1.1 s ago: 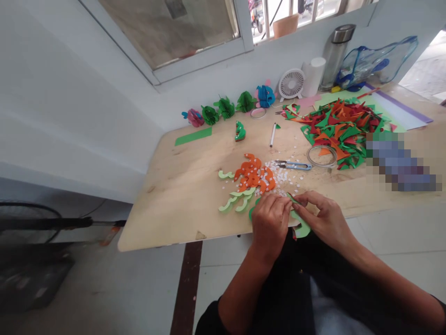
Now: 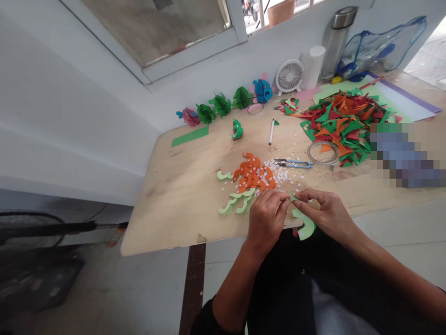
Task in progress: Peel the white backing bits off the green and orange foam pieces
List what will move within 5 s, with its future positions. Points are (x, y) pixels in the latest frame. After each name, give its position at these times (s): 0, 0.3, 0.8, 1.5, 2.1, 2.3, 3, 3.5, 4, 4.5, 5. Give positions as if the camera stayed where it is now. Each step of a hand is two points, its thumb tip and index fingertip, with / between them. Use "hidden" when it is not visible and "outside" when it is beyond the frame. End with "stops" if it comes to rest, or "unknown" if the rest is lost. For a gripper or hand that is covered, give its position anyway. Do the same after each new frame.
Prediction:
layered stack of wavy green foam pieces: (305, 221) (304, 225) (313, 239) (323, 243) (314, 222) (307, 218) (296, 196) (297, 181) (295, 182) (296, 181) (293, 184)
left hand: (288, 200)/(291, 201) (287, 203)/(289, 206) (293, 214)/(294, 214) (282, 199)/(286, 197) (270, 191)/(275, 187) (277, 203)/(279, 192) (292, 199)/(291, 198) (294, 195)/(296, 193) (294, 191)/(293, 196) (294, 191)/(293, 194) (289, 192)/(291, 198)
right hand: (294, 201)/(296, 209) (292, 206)/(294, 213) (296, 217)/(298, 224) (310, 223)/(310, 228) (309, 208)/(305, 203) (303, 204)/(300, 200) (298, 204)/(296, 206) (300, 192)/(299, 195) (299, 193)/(298, 197) (296, 191)/(297, 197) (294, 194)/(296, 200)

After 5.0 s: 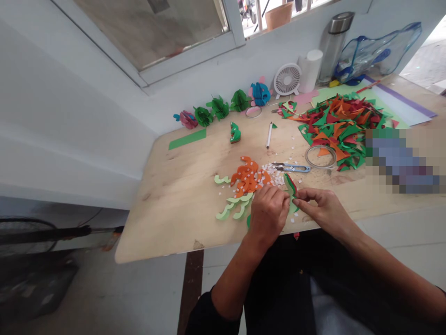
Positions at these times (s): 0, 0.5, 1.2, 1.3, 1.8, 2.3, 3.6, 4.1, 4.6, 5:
layered stack of wavy green foam pieces: (291, 190) (295, 191) (292, 183) (290, 181) (293, 178) (291, 180) (292, 180) (292, 179) (296, 179) (291, 184)
left hand: (288, 198)/(289, 204) (277, 197)/(282, 195) (287, 201)/(285, 195) (286, 199)/(283, 194) (282, 199)/(283, 194) (285, 199)/(287, 197) (284, 202)/(286, 200) (284, 201)/(287, 203) (278, 195)/(281, 199) (279, 193)/(280, 189)
right hand: (292, 200)/(294, 207) (297, 195)/(297, 197) (296, 189)/(295, 185) (297, 190)/(293, 183) (289, 196)/(289, 195) (287, 200)/(289, 200) (287, 200)/(292, 201) (288, 199)/(291, 201) (292, 198)/(298, 201) (288, 204)/(293, 207)

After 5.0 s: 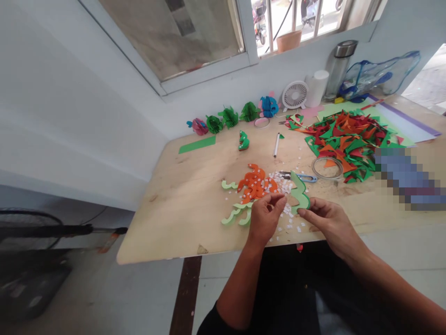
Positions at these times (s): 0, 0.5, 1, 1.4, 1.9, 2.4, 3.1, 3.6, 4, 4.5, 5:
layered stack of wavy green foam pieces: (299, 192) (294, 200) (301, 200) (297, 206) (298, 213) (303, 204) stops
light green wavy foam piece: (229, 185) (229, 185) (229, 185) (229, 185) (229, 185) (230, 185) (231, 189) (232, 200) (234, 202) (230, 203) (227, 203)
left hand: (287, 200)/(287, 197) (296, 203)/(295, 200) (283, 203)/(286, 195) (295, 210)/(293, 209) (289, 212)/(287, 208) (228, 189)/(230, 185) (226, 196)/(226, 194) (224, 204)/(225, 202) (224, 207)/(226, 204) (223, 205)/(224, 205) (219, 207)/(225, 201)
right hand: (297, 211)/(301, 214) (299, 212)/(297, 209) (303, 207)/(303, 209) (300, 215)/(301, 216) (299, 212)/(304, 218) (304, 205)/(308, 211) (304, 206)/(308, 214) (304, 206)/(308, 213) (303, 207)/(308, 213) (303, 208)/(311, 217) (303, 207)/(304, 211)

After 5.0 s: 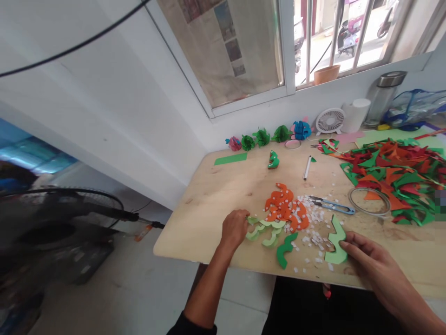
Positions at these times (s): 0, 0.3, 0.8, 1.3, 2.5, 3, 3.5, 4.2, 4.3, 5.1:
layered stack of wavy green foam pieces: (337, 242) (338, 242) (303, 229) (294, 221) (308, 235) (310, 234) (312, 235) (309, 233) (309, 232) (306, 231)
light green wavy foam piece: (253, 220) (252, 215) (270, 216) (289, 230) (304, 240) (304, 240) (308, 237) (305, 235) stops
left hand: (245, 222)/(251, 217) (248, 218)/(250, 222) (271, 223)/(269, 226) (295, 235)/(290, 234) (300, 241)/(298, 246) (300, 242)/(296, 243) (305, 238)/(303, 239) (304, 234)/(301, 236) (304, 233)/(299, 233) (302, 235)/(298, 229)
right hand: (338, 241)/(338, 246) (338, 244)/(340, 249) (305, 230)/(304, 232) (294, 223)/(295, 226) (307, 236)/(307, 241) (310, 236)/(312, 242) (310, 244)/(311, 244) (307, 239)/(308, 240) (306, 239)/(308, 239) (301, 241)/(308, 243)

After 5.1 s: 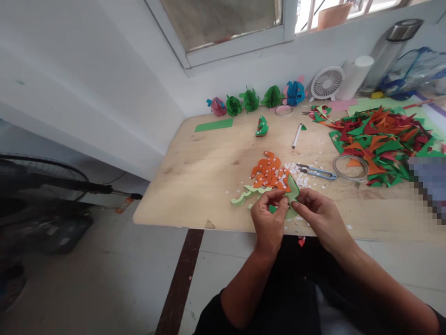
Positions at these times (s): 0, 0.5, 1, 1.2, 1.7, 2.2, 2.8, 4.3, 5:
layered stack of wavy green foam pieces: (292, 195) (292, 205) (292, 201) (293, 202) (293, 208) (293, 208) (294, 209) (303, 199) (303, 203)
light green wavy foam piece: (291, 195) (291, 205) (291, 201) (292, 202) (292, 208) (292, 208) (292, 209) (303, 198) (303, 203)
left hand: (287, 198)/(284, 193) (293, 195)/(291, 192) (297, 197)/(290, 187) (296, 195)/(291, 189) (298, 193)/(292, 190) (291, 193)/(286, 191) (290, 192)/(288, 194) (305, 205)/(304, 196) (304, 209)/(311, 201)
right hand: (287, 204)/(293, 205) (287, 210)/(293, 213) (291, 208)/(290, 212) (291, 209)/(290, 213) (291, 211)/(294, 215) (291, 213)/(295, 218) (291, 214)/(296, 220) (309, 201)/(308, 199) (311, 202)/(311, 206)

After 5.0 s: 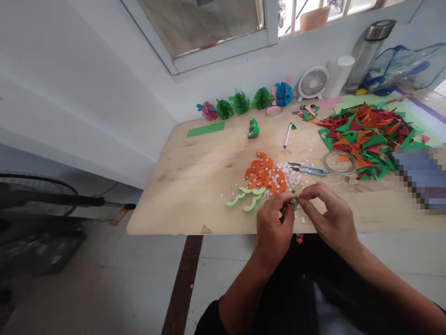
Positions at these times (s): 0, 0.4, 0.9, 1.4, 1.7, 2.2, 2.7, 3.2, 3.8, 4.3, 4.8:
layered stack of wavy green foam pieces: (294, 201) (293, 204) (290, 207) (292, 207) (294, 216) (298, 217) (288, 201) (299, 210) (315, 215) (288, 202) (296, 191)
light green wavy foam piece: (294, 201) (293, 204) (290, 207) (292, 207) (294, 216) (298, 217) (288, 201) (299, 210) (315, 215) (288, 202) (296, 191)
left hand: (296, 206)/(301, 199) (293, 207)/(299, 198) (290, 207)/(295, 197) (294, 210)/(293, 198) (295, 212)/(293, 200) (299, 216)/(294, 198) (285, 204)/(283, 200) (295, 221)/(291, 209) (319, 254)/(308, 227) (290, 230)/(283, 216) (283, 216)/(286, 205)
right hand: (302, 199)/(302, 204) (300, 205)/(297, 209) (299, 209)/(296, 212) (299, 202)/(300, 205) (298, 200)/(298, 195) (301, 201)/(303, 202) (298, 202)/(292, 200) (301, 224)/(304, 222) (322, 233)/(318, 226) (293, 223)/(292, 222) (290, 209)/(288, 212)

